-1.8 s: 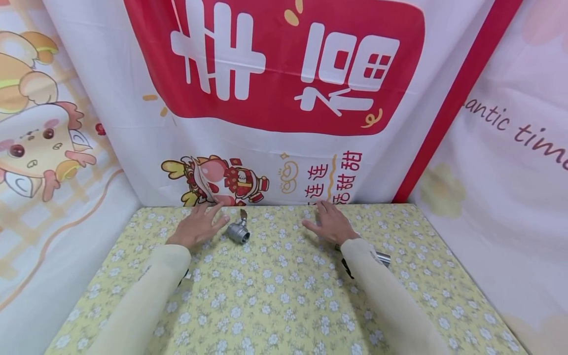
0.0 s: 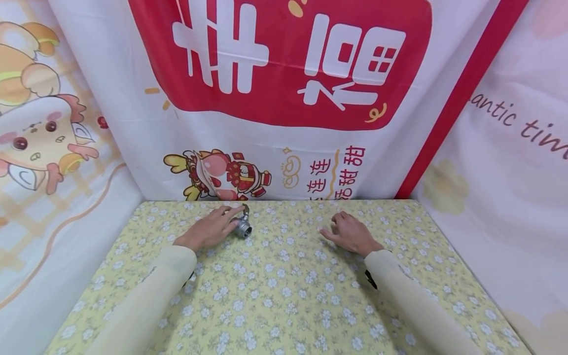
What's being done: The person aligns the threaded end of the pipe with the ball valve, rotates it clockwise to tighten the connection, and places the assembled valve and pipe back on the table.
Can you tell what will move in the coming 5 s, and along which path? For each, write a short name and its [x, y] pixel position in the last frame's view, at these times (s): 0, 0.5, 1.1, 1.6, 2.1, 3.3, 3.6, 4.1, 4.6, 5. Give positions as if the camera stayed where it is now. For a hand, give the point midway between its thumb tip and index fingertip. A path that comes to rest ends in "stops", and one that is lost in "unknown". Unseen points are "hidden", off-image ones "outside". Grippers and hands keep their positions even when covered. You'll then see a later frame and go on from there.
threaded steel pipe: [381, 253] [381, 253] [381, 253] [354, 244] [358, 247] [362, 248] [362, 247] [362, 243] [353, 240] [347, 239]
left hand: [237, 214] [239, 216] [240, 220] [240, 223] [243, 227] [243, 228] [245, 227] [247, 226] [247, 224] [252, 226]
right hand: [322, 228] [329, 234] [336, 240] [341, 243] [347, 247] [357, 251] [358, 251] [360, 247] [351, 243] [343, 242]

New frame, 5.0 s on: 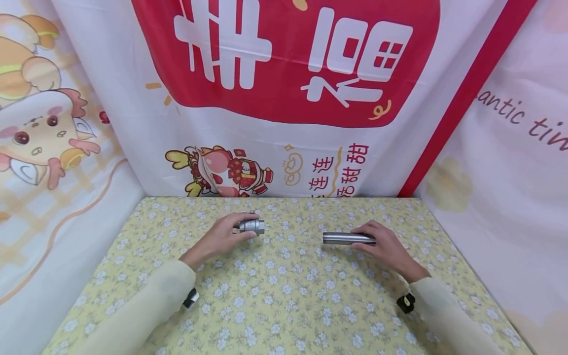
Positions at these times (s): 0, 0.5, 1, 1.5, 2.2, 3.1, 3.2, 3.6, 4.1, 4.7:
metal ball valve with lever handle: [252, 226] [259, 226] [265, 231] [269, 233] [274, 236] [277, 238] stops
threaded steel pipe: [350, 238] [346, 234] [344, 234] [338, 235] [328, 238] stops
left hand: [254, 223] [259, 223] [264, 228] [268, 229] [274, 233] [277, 236] stops
right hand: [345, 240] [342, 234] [341, 232] [336, 233] [327, 234] [323, 234] stops

